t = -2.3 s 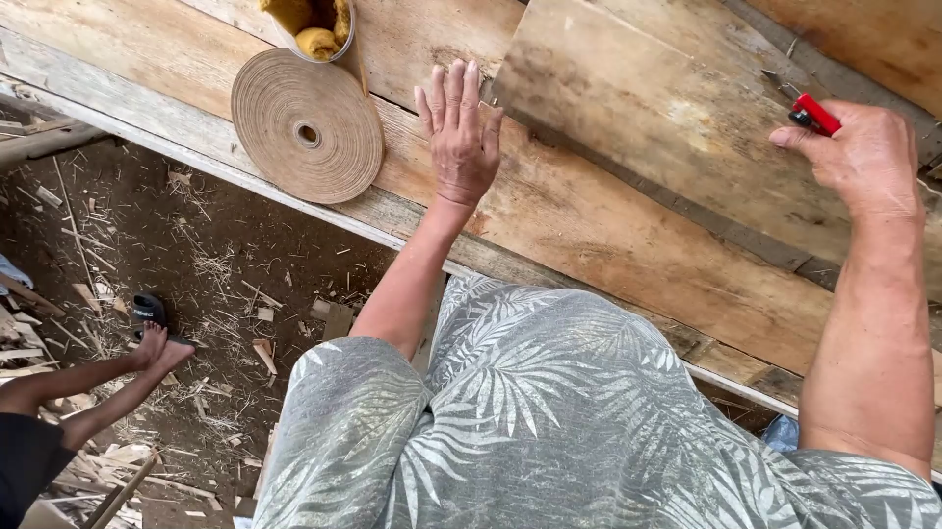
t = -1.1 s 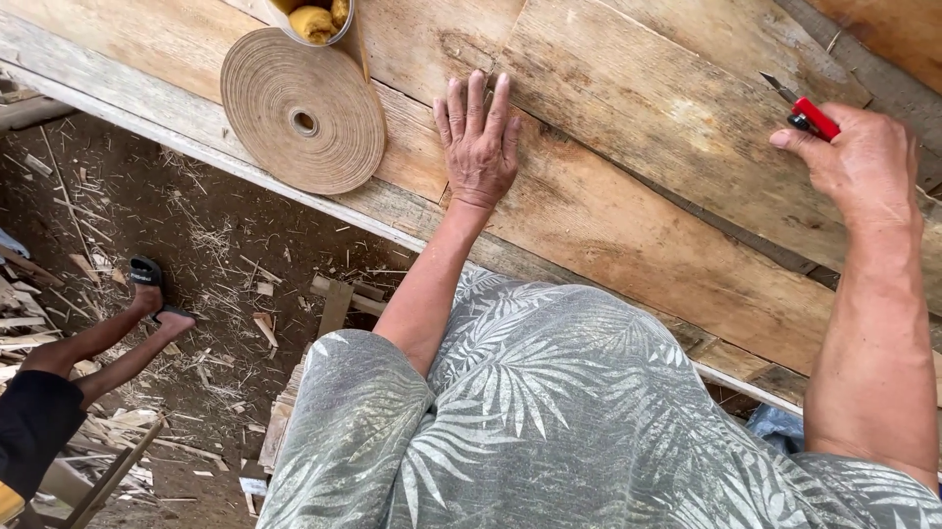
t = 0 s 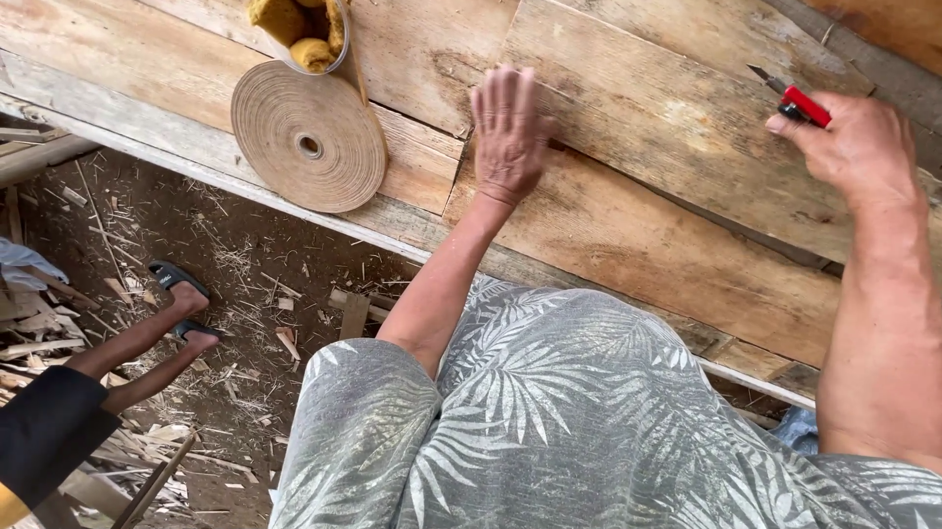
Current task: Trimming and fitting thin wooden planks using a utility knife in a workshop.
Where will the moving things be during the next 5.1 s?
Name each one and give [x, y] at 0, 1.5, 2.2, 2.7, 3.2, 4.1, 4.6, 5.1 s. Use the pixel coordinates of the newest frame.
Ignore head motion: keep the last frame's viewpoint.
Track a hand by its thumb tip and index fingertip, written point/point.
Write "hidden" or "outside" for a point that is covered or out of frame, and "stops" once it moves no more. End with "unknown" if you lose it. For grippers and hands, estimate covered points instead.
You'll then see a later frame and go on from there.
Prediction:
red utility knife: [796, 101] [766, 106] [756, 110] [770, 109] [763, 100] [755, 98] [748, 150] [722, 166]
long dark-speckled thin plank: [729, 144] [725, 153] [736, 162] [769, 178] [772, 179] [778, 182] [783, 215] [750, 243]
wide pinkish thin plank: [412, 51] [412, 51] [412, 51] [412, 51] [412, 51] [412, 51] [412, 51] outside
left hand: [542, 116]/[523, 77] [493, 80]/[477, 35] [547, 3]/outside [545, 2]/outside [542, 5]/outside [528, 6]/outside [633, 61]/[640, 40] [612, 104]/[659, 61]
right hand: [769, 120]/[796, 94] [740, 121]/[762, 108] [733, 125]/[766, 119] [737, 121]/[771, 118] [746, 114]/[766, 107] [763, 105]/[779, 103] [771, 186]/[776, 189] [728, 195]/[732, 192]

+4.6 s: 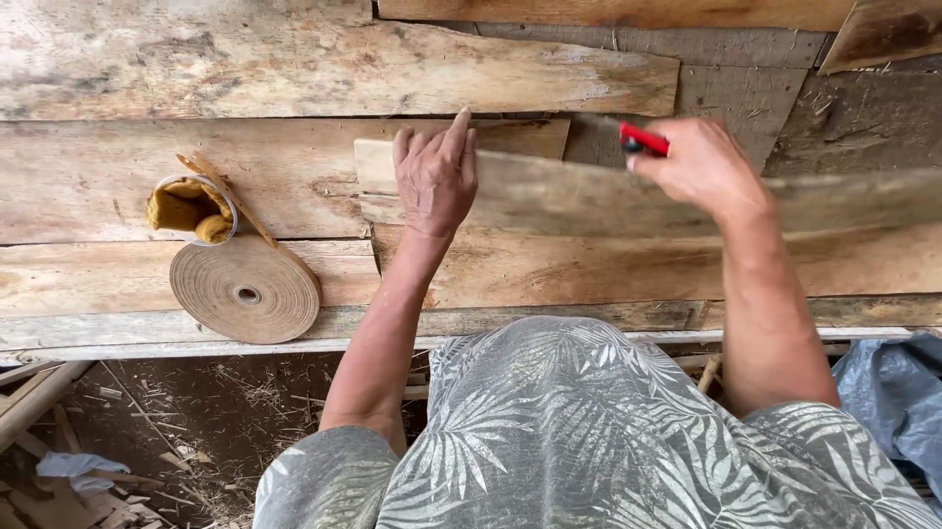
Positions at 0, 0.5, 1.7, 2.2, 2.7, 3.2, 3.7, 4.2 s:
red utility knife: [636, 138] [627, 158] [684, 152] stops
long dark-speckled thin plank: [655, 200] [656, 226] [637, 211] [631, 213] [616, 221] [592, 223] stops
tapered pale thin plank: [324, 66] [324, 66] [324, 66] [324, 66] [329, 73] [314, 70] [314, 70] [299, 68]
left hand: [470, 132]/[469, 114] [485, 161]/[506, 113] [488, 166]/[483, 159] [485, 172]/[482, 168] [482, 178]/[485, 175] [477, 179]/[480, 189] [477, 182]/[481, 194] [481, 186]/[479, 192]
right hand: [639, 177]/[646, 177] [612, 197]/[617, 191] [552, 98]/[512, 119] [530, 115]/[532, 120] [569, 143]/[552, 118] [509, 156]/[479, 142] [431, 160]/[409, 117] [465, 165]/[440, 133]

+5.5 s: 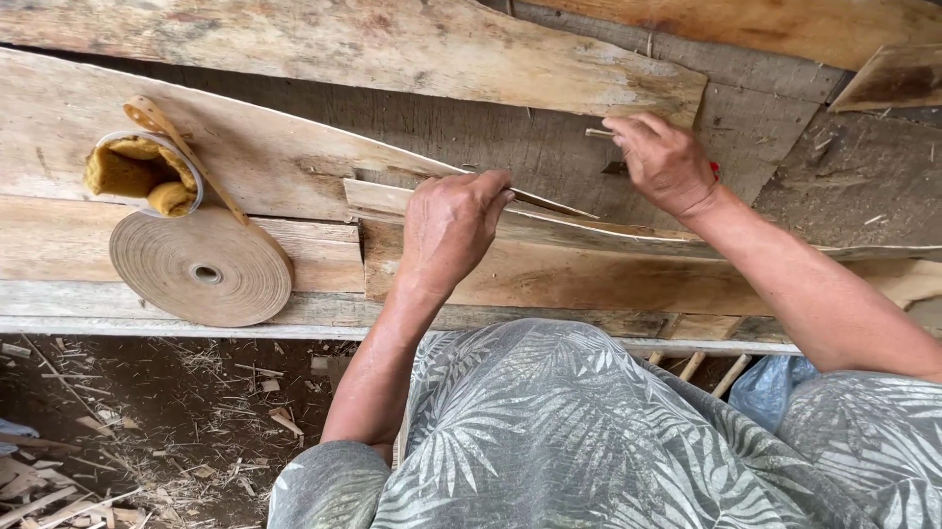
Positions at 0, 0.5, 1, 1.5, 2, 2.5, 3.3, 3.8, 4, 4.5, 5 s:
long dark-speckled thin plank: [655, 244] [658, 244] [657, 244] [671, 211] [664, 207] [657, 205] [661, 204] [661, 207] [664, 209] [657, 201] [645, 196]
wide pinkish thin plank: [243, 159] [248, 158] [246, 161] [242, 137] stops
tapered pale thin plank: [331, 38] [331, 38] [331, 38] [331, 38] [331, 38] [393, 90] [340, 52] [359, 72] [591, 189] stops
short wood sliver: [601, 134] [613, 136] [635, 138] [665, 332] [632, 319] [632, 319] [632, 319] [632, 319] [632, 319] hidden hidden
thin pale wood splinter: hidden hidden hidden hidden hidden hidden hidden hidden [485, 119] [612, 271] hidden
left hand: [506, 195]/[509, 186] [505, 193]/[503, 189] [502, 198]/[498, 194] [524, 138]/[499, 154] [496, 136]/[502, 110] [475, 143]/[504, 94] [495, 138]/[510, 97] [513, 136]/[507, 98] [511, 130]/[511, 99] [514, 126]/[506, 91] [387, 203]/[340, 176]
right hand: [618, 137]/[607, 123] [626, 139]/[627, 135] [649, 147]/[640, 135] [683, 326]/[662, 313] [633, 167]/[621, 146] [524, 126]/[532, 122] [524, 100]/[516, 123] [519, 119]/[519, 116] [514, 154]/[518, 145] [636, 306]/[629, 300] [633, 286]/[642, 268]

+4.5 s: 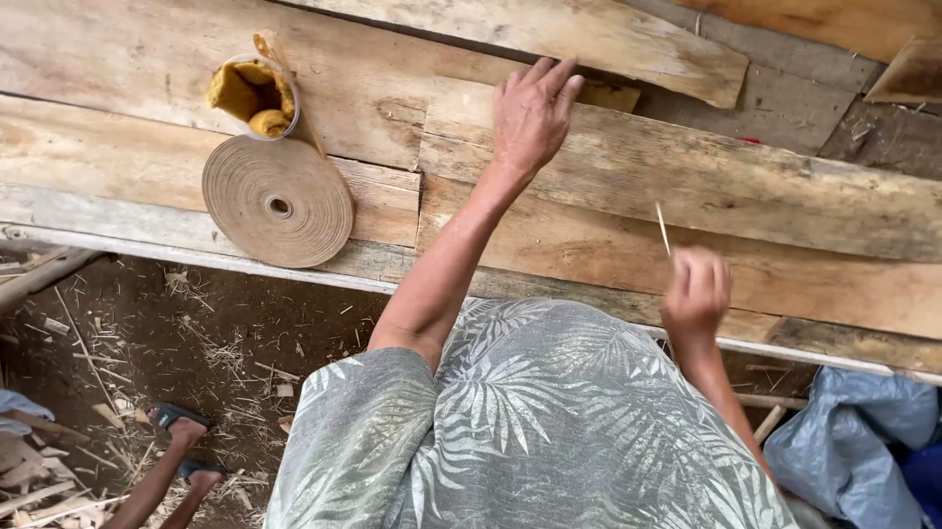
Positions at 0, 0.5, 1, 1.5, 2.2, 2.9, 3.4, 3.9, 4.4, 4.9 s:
long dark-speckled thin plank: [704, 179] [691, 174] [676, 167] [666, 160] [683, 152] [664, 150] [665, 152] [670, 152] [707, 166] [721, 170]
left hand: [581, 79]/[573, 54] [454, 154]/[416, 124] [434, 136]/[433, 131] [443, 127]/[430, 104] [440, 120]/[431, 104] [434, 107]/[425, 107] [435, 105]/[419, 102] [437, 105]/[426, 95] [459, 108]/[471, 64] [529, 125]/[503, 65]
right hand: [686, 263]/[679, 258] [677, 264]/[686, 249] [683, 213]/[686, 215] [680, 203]/[684, 203] [678, 198]/[675, 203] [674, 197]/[674, 198] [680, 201]/[675, 202] [675, 201]/[673, 202] [671, 201]/[670, 210] [672, 202]/[672, 214]

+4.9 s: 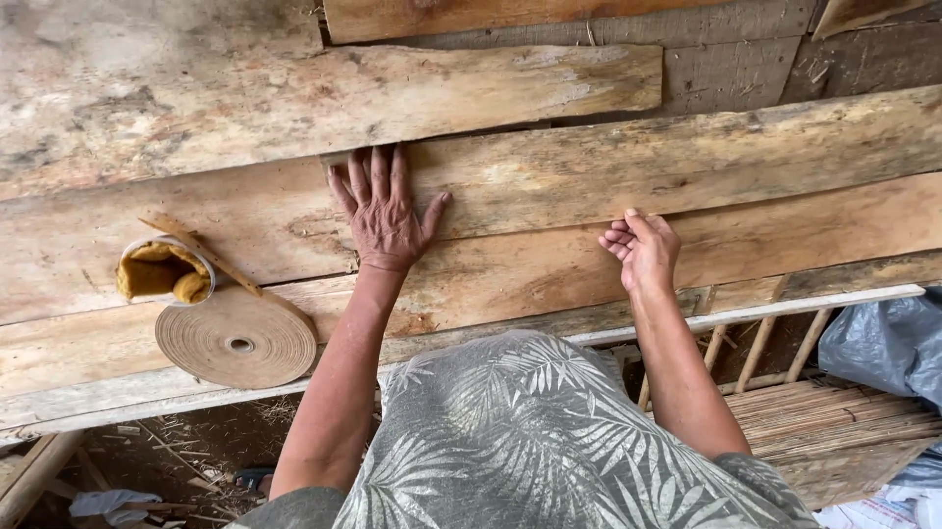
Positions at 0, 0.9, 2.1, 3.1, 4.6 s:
long dark-speckled thin plank: [670, 165] [650, 167] [579, 178] [659, 170] [657, 158]
left hand: [448, 195]/[399, 144] [453, 193]/[401, 149] [453, 190]/[406, 138] [463, 194]/[396, 134] [465, 246]/[443, 163]
right hand: [629, 208]/[633, 219] [633, 210]/[635, 218] [637, 200]/[635, 211] [651, 236]/[657, 224] [620, 173]/[638, 156]

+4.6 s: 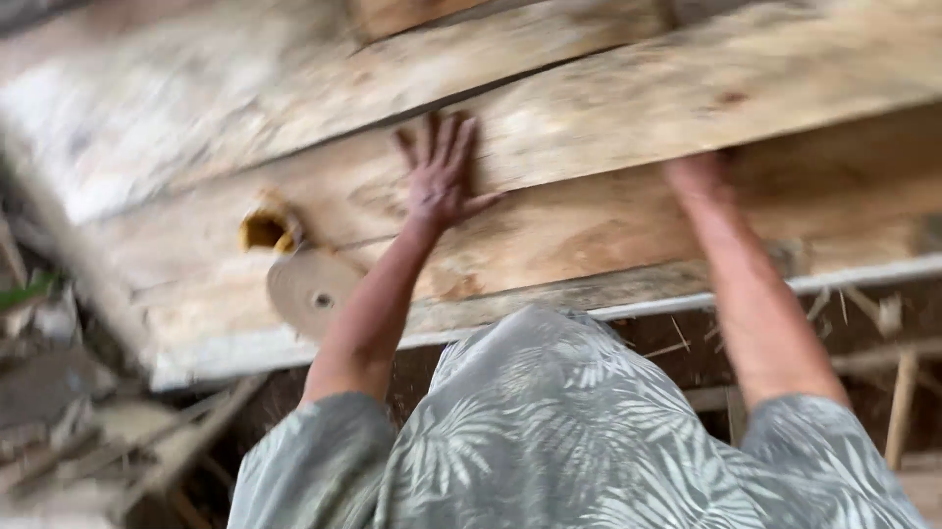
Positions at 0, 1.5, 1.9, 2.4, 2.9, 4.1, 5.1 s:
red utility knife: hidden [653, 142] [674, 111] [688, 95] [675, 89] [590, 88] [455, 244]
long dark-speckled thin plank: [706, 88] [644, 111] [616, 122] [604, 114] [622, 109] [624, 105] [608, 103]
left hand: [505, 200]/[473, 118] [504, 177]/[482, 113] [480, 179]/[477, 124] [439, 191]/[472, 133] [424, 160]/[470, 130] [420, 156]/[464, 135] [457, 136]/[494, 134]
right hand: [682, 128]/[701, 106] [646, 153]/[660, 156] [658, 138]/[677, 133] [666, 130]/[680, 128] [662, 124]/[674, 123] [601, 115]/[615, 76] [458, 265]/[457, 259]

